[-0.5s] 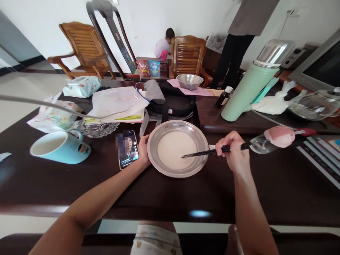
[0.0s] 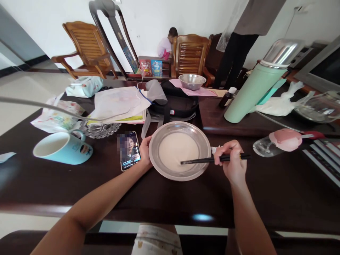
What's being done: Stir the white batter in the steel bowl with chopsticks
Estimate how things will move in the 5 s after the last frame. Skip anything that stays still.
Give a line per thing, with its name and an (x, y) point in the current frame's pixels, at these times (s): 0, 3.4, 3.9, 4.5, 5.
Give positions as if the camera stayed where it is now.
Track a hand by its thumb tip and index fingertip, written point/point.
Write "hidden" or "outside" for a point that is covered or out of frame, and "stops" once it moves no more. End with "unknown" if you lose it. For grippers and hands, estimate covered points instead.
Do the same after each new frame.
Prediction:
pair of black chopsticks: (214, 159) (213, 156) (209, 156) (206, 150) (207, 151)
right hand: (235, 148)/(222, 153) (231, 142)/(222, 147) (224, 146)/(215, 154) (215, 149)/(210, 154) (218, 148)/(211, 154)

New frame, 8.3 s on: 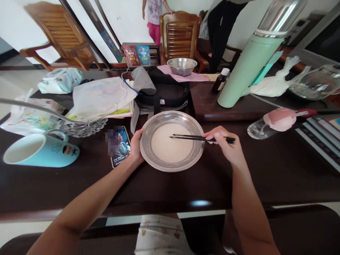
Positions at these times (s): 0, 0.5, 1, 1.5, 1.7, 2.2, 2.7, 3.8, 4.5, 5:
pair of black chopsticks: (202, 138) (207, 141) (208, 142) (202, 143) (210, 139) (209, 143) (202, 144) (210, 144) (211, 139) (211, 143)
left hand: (145, 128)/(149, 130) (141, 127)/(149, 129) (146, 128)/(152, 131) (144, 127)/(153, 130) (146, 129)/(152, 132) (145, 126)/(153, 130) (146, 126)/(155, 129) stops
right hand: (213, 134)/(205, 141) (218, 132)/(210, 141) (219, 133)/(210, 142) (215, 135)/(208, 144) (221, 131)/(212, 141) (220, 133)/(212, 143) (215, 136)/(208, 145) (222, 134)/(213, 144) (222, 131)/(213, 140) (221, 133)/(213, 143)

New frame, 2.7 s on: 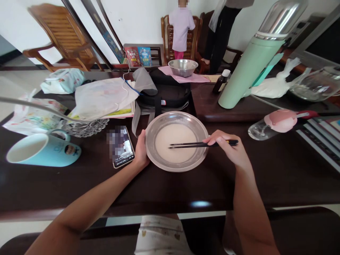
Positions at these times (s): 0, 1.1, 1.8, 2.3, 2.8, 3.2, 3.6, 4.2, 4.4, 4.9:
pair of black chopsticks: (203, 145) (212, 145) (213, 139) (213, 144) (206, 146) (206, 145) (206, 145) (208, 139) (208, 146) (203, 145)
right hand: (217, 137)/(209, 145) (224, 135)/(214, 144) (224, 132)/(214, 141) (222, 134)/(215, 143) (218, 137)/(211, 146) (219, 136)/(211, 145) (218, 136)/(211, 145) (219, 134)/(211, 142) (219, 136)/(211, 145) (215, 138)/(209, 146)

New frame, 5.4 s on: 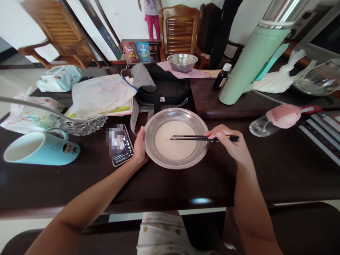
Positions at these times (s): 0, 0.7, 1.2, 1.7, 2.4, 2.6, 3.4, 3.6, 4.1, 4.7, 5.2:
pair of black chopsticks: (205, 138) (204, 142) (206, 137) (212, 139) (208, 137) (209, 143) (207, 142) (209, 137) (213, 141) (205, 137) (212, 140)
right hand: (216, 133)/(209, 140) (217, 133)/(210, 142) (218, 132)/(211, 139) (222, 130)/(214, 141) (219, 130)/(212, 139) (221, 131)/(213, 142) (220, 131)/(212, 142) (220, 130)/(213, 138) (224, 128)/(215, 140) (218, 130)/(211, 138) (224, 127)/(214, 138)

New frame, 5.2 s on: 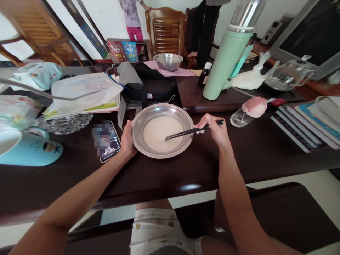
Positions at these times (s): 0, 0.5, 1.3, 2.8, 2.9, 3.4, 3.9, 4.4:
pair of black chopsticks: (194, 130) (185, 130) (186, 130) (194, 132) (187, 134) (187, 129) (194, 127) (196, 130)
right hand: (202, 116)/(196, 128) (199, 118)/(193, 128) (197, 119)/(192, 128) (203, 119)/(197, 130) (198, 122)/(194, 132) (198, 122)/(193, 130) (205, 118)/(198, 128) (206, 118)/(199, 129)

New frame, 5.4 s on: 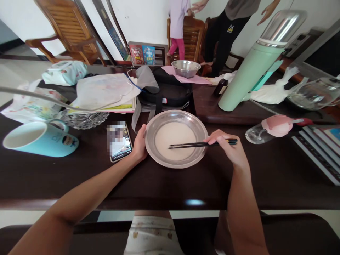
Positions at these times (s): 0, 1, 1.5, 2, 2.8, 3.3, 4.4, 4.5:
pair of black chopsticks: (203, 145) (213, 141) (211, 146) (203, 145) (206, 144) (201, 142) (212, 143) (206, 146)
right hand: (217, 136)/(210, 144) (225, 132)/(216, 142) (224, 133)/(215, 144) (217, 136)/(210, 144) (218, 135)/(211, 144) (215, 136)/(209, 143) (223, 132)/(214, 142) (219, 135)/(211, 145)

